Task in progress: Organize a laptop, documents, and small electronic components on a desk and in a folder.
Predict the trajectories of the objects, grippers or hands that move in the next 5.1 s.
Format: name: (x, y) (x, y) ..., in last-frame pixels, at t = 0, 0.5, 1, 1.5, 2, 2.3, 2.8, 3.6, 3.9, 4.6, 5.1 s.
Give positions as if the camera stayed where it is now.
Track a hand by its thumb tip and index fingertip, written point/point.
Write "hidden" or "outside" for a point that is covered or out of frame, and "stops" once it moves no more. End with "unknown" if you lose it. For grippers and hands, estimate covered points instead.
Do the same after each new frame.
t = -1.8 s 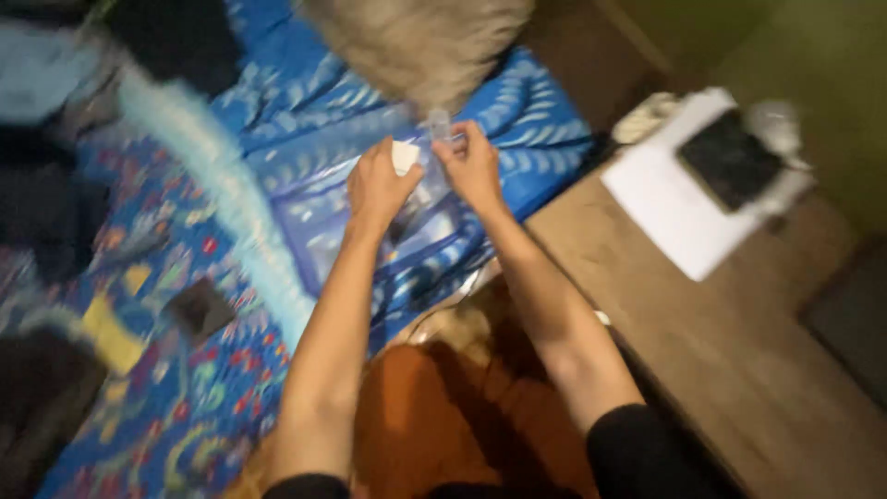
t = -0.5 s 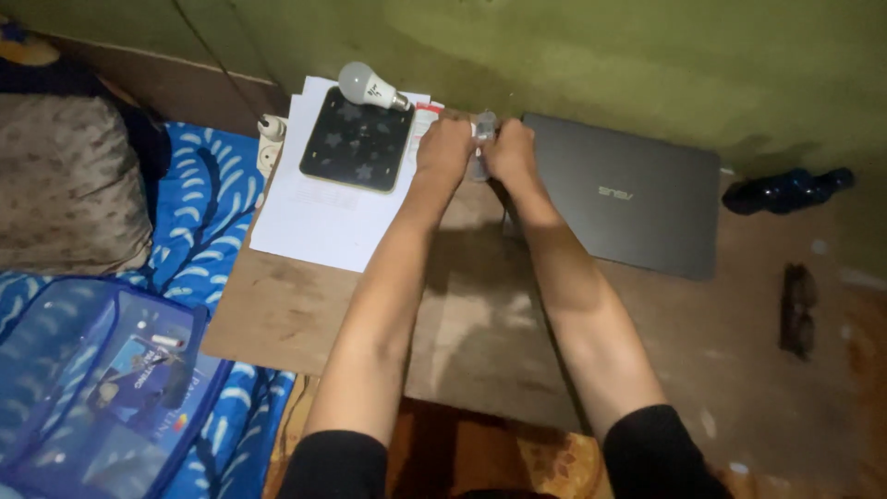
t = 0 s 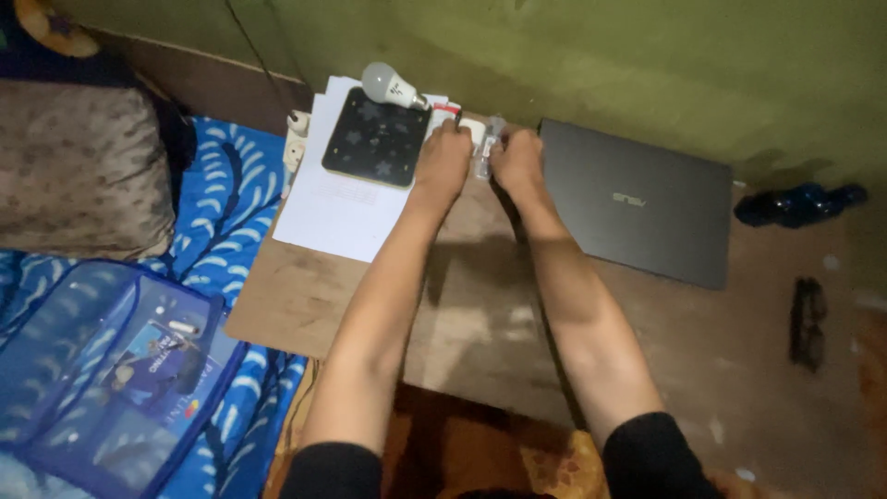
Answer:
blue comb: hidden hidden (246, 337) (246, 337) (237, 343) (161, 315) (363, 160) (492, 144) (490, 142) (313, 251) (295, 255)
metal eyelash curler: hidden hidden hidden hidden hidden (40, 370) (232, 216) (462, 145) (460, 145) (453, 186) (453, 186)
left hand: (461, 145)/(457, 140) (162, 226)/(150, 220) (64, 426)/(45, 424) (158, 386)/(145, 367) (135, 393)/(136, 391) (57, 368)/(40, 362) (249, 211)/(235, 202) (462, 162)/(462, 152) (465, 161)/(463, 151) (274, 271)/(260, 254) (257, 282)/(248, 266)
right hand: (498, 144)/(501, 137) (300, 164)/(304, 160) (109, 334)/(92, 325) (215, 333)/(194, 331) (232, 335)/(224, 331) (157, 347)/(168, 332) (349, 189)/(362, 149) (490, 158)/(512, 134) (492, 159)/(518, 131) (338, 289)/(323, 255) (281, 302)/(270, 275)

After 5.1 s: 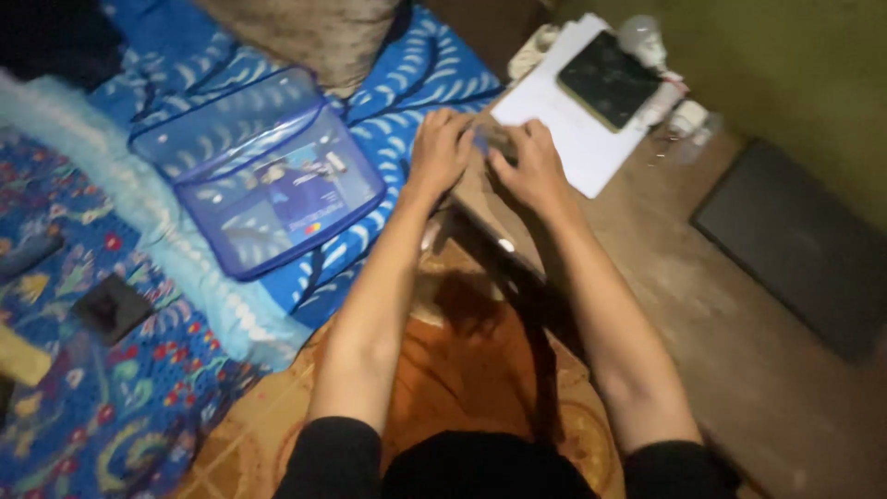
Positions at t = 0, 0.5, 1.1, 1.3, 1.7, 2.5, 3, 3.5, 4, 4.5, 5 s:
blue comb: (484, 140) (509, 150) stops
silver coins: (273, 173) (273, 173) (273, 173) (273, 173) (281, 168) (284, 162) (303, 154) (303, 151) (229, 174) (265, 161) (338, 135)
left hand: (468, 136)/(469, 119) (246, 168)/(242, 152) (260, 177)/(260, 167) (256, 176)/(259, 171) (276, 175)/(274, 166) (280, 168)/(279, 164) (307, 156)/(310, 150) (304, 152)/(307, 149) (246, 170)/(234, 171) (276, 169)/(267, 166) (340, 147)/(333, 144)
right hand: (489, 157)/(494, 131) (321, 137)/(317, 121) (309, 162)/(303, 153) (309, 172)/(305, 167) (296, 172)/(287, 164) (330, 154)/(328, 150) (331, 175)/(325, 167) (326, 152)/(326, 149) (320, 146)/(320, 145) (274, 153)/(275, 152) (341, 125)/(339, 120)

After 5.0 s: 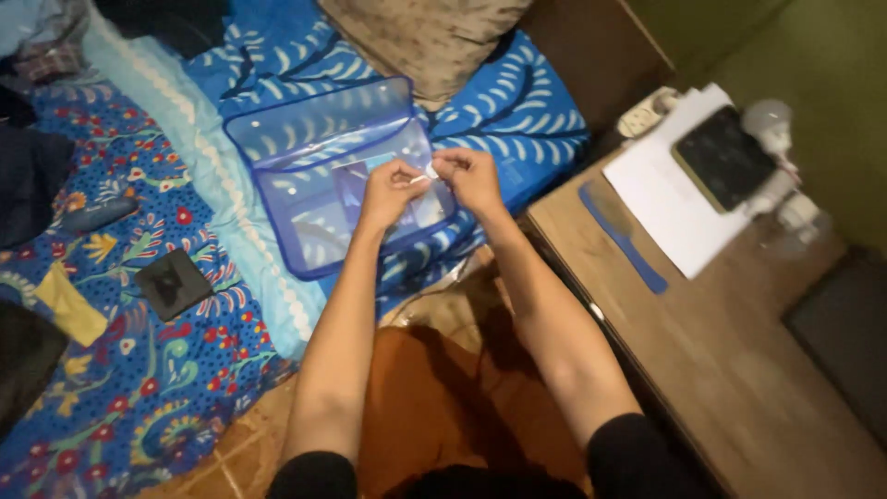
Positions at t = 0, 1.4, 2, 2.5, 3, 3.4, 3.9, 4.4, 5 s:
silver coins: (428, 172) (640, 215) (649, 162) (641, 149) stops
small white-capped tube: (406, 178) (406, 178) (406, 178) (406, 178) (406, 178) (406, 178) (406, 178) (413, 179) (454, 185)
thin makeup brush: (366, 176) (366, 176) (366, 176) (366, 176) (366, 176) (366, 176) (366, 176) (384, 183) (405, 193)
left hand: (427, 183)/(421, 178) (626, 231)/(644, 198) (590, 196)/(590, 136) (551, 179)/(547, 127) (585, 188)/(593, 153) (532, 194)/(534, 177) (348, 200)/(352, 183) (377, 187)/(378, 182) (406, 198)/(408, 195)
right hand: (435, 164)/(433, 158) (635, 220)/(641, 213) (644, 167)/(650, 154) (626, 159)/(640, 141) (676, 170)/(687, 160) (541, 163)/(541, 147) (423, 185)/(421, 175) (419, 184)/(420, 177) (454, 187)/(456, 178)

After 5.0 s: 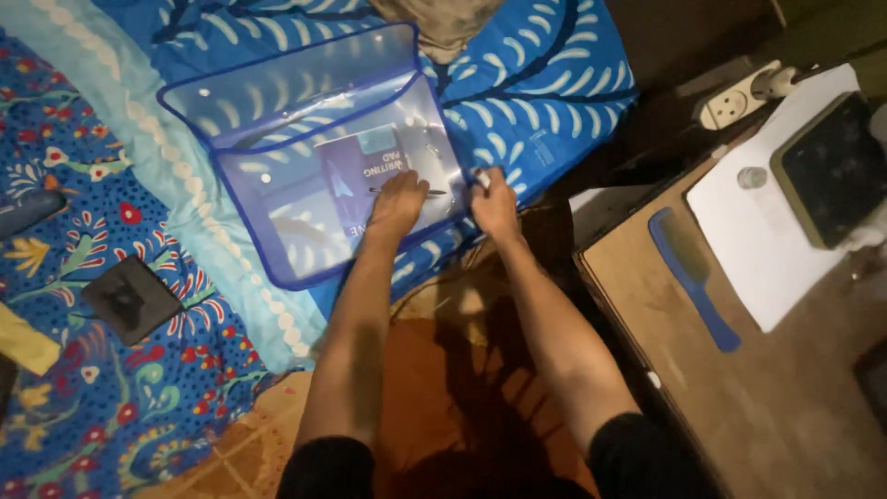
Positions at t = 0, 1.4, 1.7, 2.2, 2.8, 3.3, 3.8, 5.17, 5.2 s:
small white-capped tube: (482, 179) (428, 160) (427, 178) (622, 162) (811, 209) (847, 211) (828, 237) hidden hidden
thin makeup brush: (420, 191) (393, 144) (367, 174) (554, 110) (813, 194) (842, 202) (854, 229) (736, 210) (742, 209)
small metal clips: hidden hidden hidden hidden hidden (809, 226) (809, 226) (792, 217) (805, 221)
left hand: (421, 196)/(423, 191) (397, 158)/(395, 161) (384, 174)/(381, 176) (592, 116)/(580, 109) (786, 201)/(780, 198) (858, 210)/(833, 198) (835, 232)/(826, 222) (765, 168)/(763, 173) (767, 167)/(762, 174)
right hand: (482, 183)/(484, 170) (440, 162)/(438, 154) (422, 177)/(420, 173) (610, 156)/(622, 145) (796, 215)/(792, 216) (832, 210)/(810, 218) (836, 245)/(834, 249) (826, 237)/(832, 232) (838, 237)/(843, 230)

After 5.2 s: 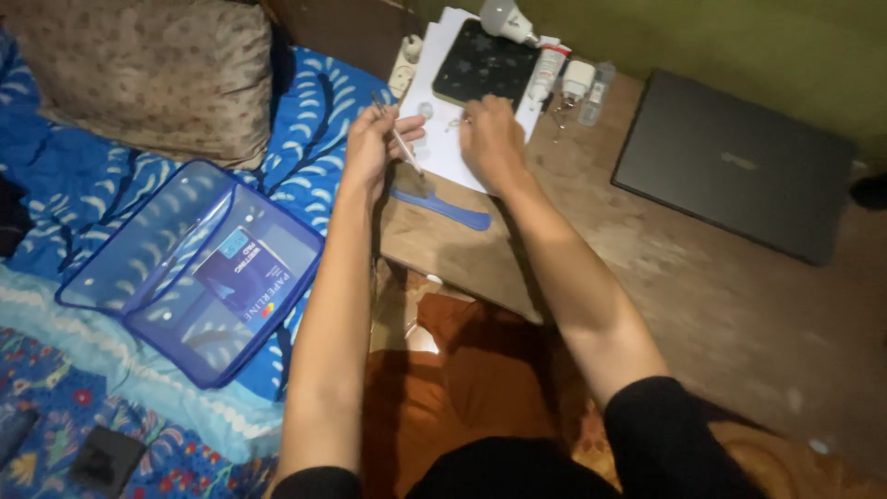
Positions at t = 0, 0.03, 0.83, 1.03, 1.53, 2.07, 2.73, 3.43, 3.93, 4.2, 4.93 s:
translucent blue document folder: (197, 273) (197, 273) (197, 273) (197, 273) (197, 273) (197, 273) (204, 267) (179, 285) (87, 338) (109, 365) (184, 351)
thin makeup brush: (403, 146) (408, 142) (553, 89) hidden hidden hidden hidden hidden hidden hidden hidden
left hand: (389, 111)/(397, 114) (392, 110)/(399, 115) (547, 107)/(542, 109) (552, 107)/(550, 109) (546, 110)/(542, 106) (280, 127)/(271, 105) (174, 323)/(158, 331) (77, 341)/(75, 340) outside outside outside
right hand: (464, 124)/(468, 118) (462, 120)/(465, 114) (564, 68)/(576, 47) (572, 72)/(575, 53) (570, 79)/(580, 53) (308, 86)/(296, 62) (297, 241)/(303, 213) (298, 232)/(290, 215) (220, 222)/(213, 184) (270, 151)/(203, 135) (322, 206)/(273, 147)

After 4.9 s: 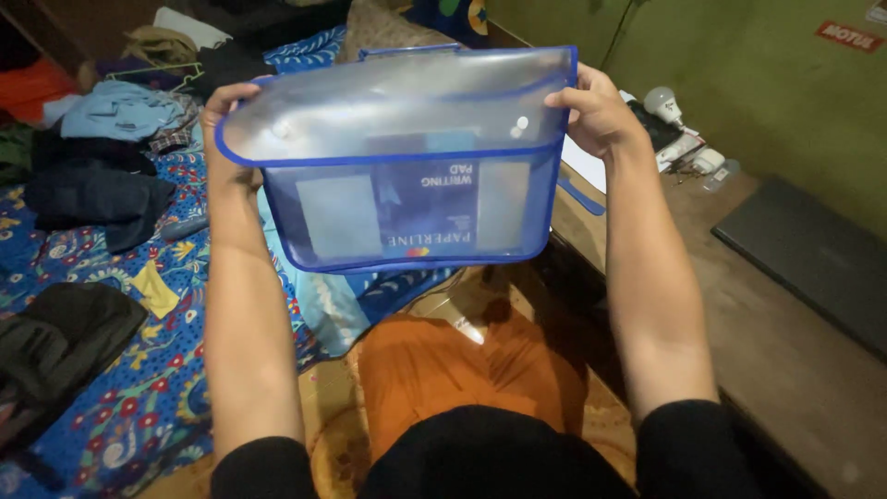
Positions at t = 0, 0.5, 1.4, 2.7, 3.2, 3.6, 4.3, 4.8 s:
translucent blue document folder: (409, 164) (447, 161) (550, 230) (728, 247) (839, 270) (835, 257) (655, 82) (648, 83)
left hand: (263, 104)/(252, 90) (275, 91)/(297, 80) (464, 194)/(460, 172) (669, 159)/(675, 121) (747, 186)/(766, 147) (743, 175)/(747, 153) (608, 54)/(578, 18) (621, 53)/(594, 31)
right hand: (551, 103)/(540, 65) (581, 90)/(581, 63) (686, 216)/(712, 182) outside outside outside (877, 338)/outside (873, 307)/(864, 316)

